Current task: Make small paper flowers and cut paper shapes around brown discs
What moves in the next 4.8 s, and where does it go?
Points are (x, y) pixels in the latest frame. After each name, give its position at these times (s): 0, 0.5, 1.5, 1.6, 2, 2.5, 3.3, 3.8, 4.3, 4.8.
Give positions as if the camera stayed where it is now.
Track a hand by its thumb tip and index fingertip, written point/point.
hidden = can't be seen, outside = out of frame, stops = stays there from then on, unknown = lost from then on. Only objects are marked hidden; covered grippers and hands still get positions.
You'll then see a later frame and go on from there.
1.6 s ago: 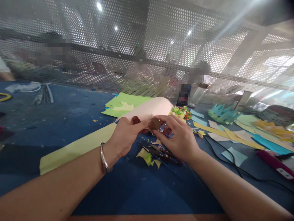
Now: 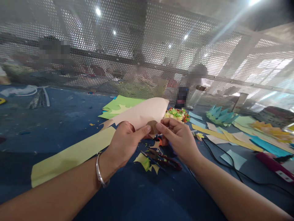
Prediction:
pale pink paper sheet: (143, 112) (148, 116) (148, 117) (148, 117) (148, 118) (138, 110) (141, 117) (143, 116) (140, 111) (142, 115)
brown cardboard disc: (153, 127) (154, 130) (154, 130) (154, 130) (153, 130) (142, 121) (151, 126) (151, 123) (148, 121) (150, 124)
small dark scissors: (164, 160) (164, 160) (164, 160) (164, 160) (164, 160) (157, 153) (159, 141) (161, 130) (160, 128) (160, 126)
left hand: (156, 126)/(160, 124) (155, 123)/(159, 123) (155, 125)/(159, 122) (155, 124)/(158, 122) (160, 129)/(158, 122) (146, 119)/(143, 117) (153, 126)/(153, 122) (153, 123)/(156, 122) (150, 121)/(150, 116) (153, 123)/(153, 119)
right hand: (156, 125)/(159, 129) (156, 125)/(160, 130) (155, 126)/(160, 130) (155, 126)/(160, 130) (155, 126)/(161, 131) (161, 154)/(165, 157) (162, 137)/(164, 142) (158, 124)/(159, 132) (160, 120)/(156, 136) (161, 119)/(159, 135)

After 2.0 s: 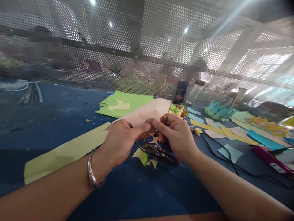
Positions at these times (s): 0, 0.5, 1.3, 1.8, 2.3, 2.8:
pale pink paper sheet: (145, 112) (134, 105) (138, 112) (140, 110) (136, 106) (138, 109)
brown cardboard disc: (150, 125) (138, 116) (147, 121) (147, 117) (144, 116) (147, 119)
small dark scissors: (163, 155) (154, 149) (156, 136) (158, 125) (157, 122) (157, 120)
left hand: (157, 123)/(156, 117) (143, 114)/(140, 112) (150, 121)/(150, 117) (149, 117)/(153, 117) (146, 116)/(147, 111) (150, 118)/(150, 114)
right hand: (152, 121)/(158, 126) (159, 150)/(162, 152) (159, 133)/(162, 137) (156, 119)/(156, 127) (157, 114)/(153, 131) (158, 114)/(156, 131)

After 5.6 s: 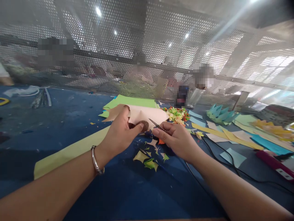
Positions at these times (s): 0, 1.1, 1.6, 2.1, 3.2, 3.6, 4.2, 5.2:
pale pink paper sheet: (143, 115) (145, 111) (151, 115) (152, 116) (152, 117) (152, 118) (151, 119) (154, 118)
brown cardboard disc: (142, 126) (141, 119) (146, 125) (147, 126) (147, 128) (146, 129) (146, 130) (149, 126)
small dark scissors: (158, 126) (154, 123) (155, 124) (155, 124) hidden hidden hidden (163, 121)
left hand: (148, 124)/(142, 115) (148, 118)/(144, 114) (153, 124)/(149, 120) (155, 126)/(149, 116) (154, 128)/(146, 111) (153, 129)/(146, 112) (154, 131)/(145, 119) (156, 126)/(151, 126)
right hand: (152, 129)/(162, 140) (156, 123)/(156, 139) (156, 123)/(158, 140) (156, 125)/(161, 140) (156, 128)/(162, 141) (156, 130)/(167, 141) (156, 130)/(167, 141) (158, 126)/(157, 130)

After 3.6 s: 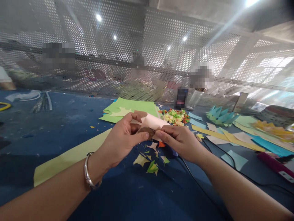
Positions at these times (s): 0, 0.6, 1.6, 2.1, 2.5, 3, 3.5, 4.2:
brown cardboard disc: (146, 132) (146, 133) (148, 129) (142, 124) (147, 128) stops
small dark scissors: hidden hidden (163, 124) (155, 127) (157, 129) (158, 129) (157, 130) (156, 131)
left hand: (152, 133)/(146, 116) (154, 135)/(145, 122) (156, 129)/(151, 129) (152, 125)/(148, 124) (154, 130)/(150, 129) (158, 133)/(153, 130) (156, 131)/(154, 133) (156, 133)/(151, 137)
right hand: (156, 133)/(167, 145) (156, 134)/(167, 145) (158, 129)/(157, 133) (159, 128)/(159, 142) (158, 129)/(164, 143) (157, 129)/(165, 144) (158, 129)/(167, 144) (157, 130)/(170, 143)

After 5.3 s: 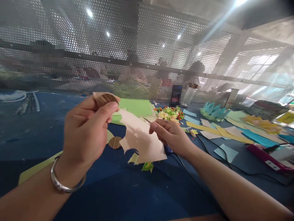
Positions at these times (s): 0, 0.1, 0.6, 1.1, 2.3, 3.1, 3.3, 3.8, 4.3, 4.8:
brown cardboard disc: (107, 100) (131, 118) (144, 130) (142, 127) (143, 129) (142, 131) stops
small dark scissors: (150, 122) (153, 121) (159, 121) (152, 121) (153, 126) (153, 127) (152, 128) (152, 129) (151, 129) (152, 126)
left hand: (124, 110)/(126, 110) (139, 122)/(138, 125) (152, 133)/(148, 136) (149, 126)/(149, 127) (148, 130)/(150, 132) (148, 133)/(149, 134) (147, 134)/(150, 134) (147, 134)/(149, 135) stops
right hand: (149, 124)/(152, 136) (149, 125)/(153, 134) (149, 130)/(152, 132) (154, 121)/(153, 135) (152, 128)/(162, 141) stops

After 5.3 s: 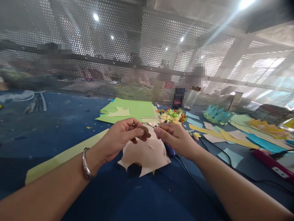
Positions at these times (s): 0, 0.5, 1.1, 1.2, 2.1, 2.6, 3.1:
brown cardboard disc: (142, 131) (147, 130) (148, 132) (148, 132) (146, 132) (145, 132) (148, 131)
right hand: (154, 129)/(161, 140) (152, 131)/(158, 141) (153, 132)/(159, 142) (153, 132)/(159, 142) (155, 132)/(160, 142) (155, 132)/(160, 142) (156, 128)/(168, 139)

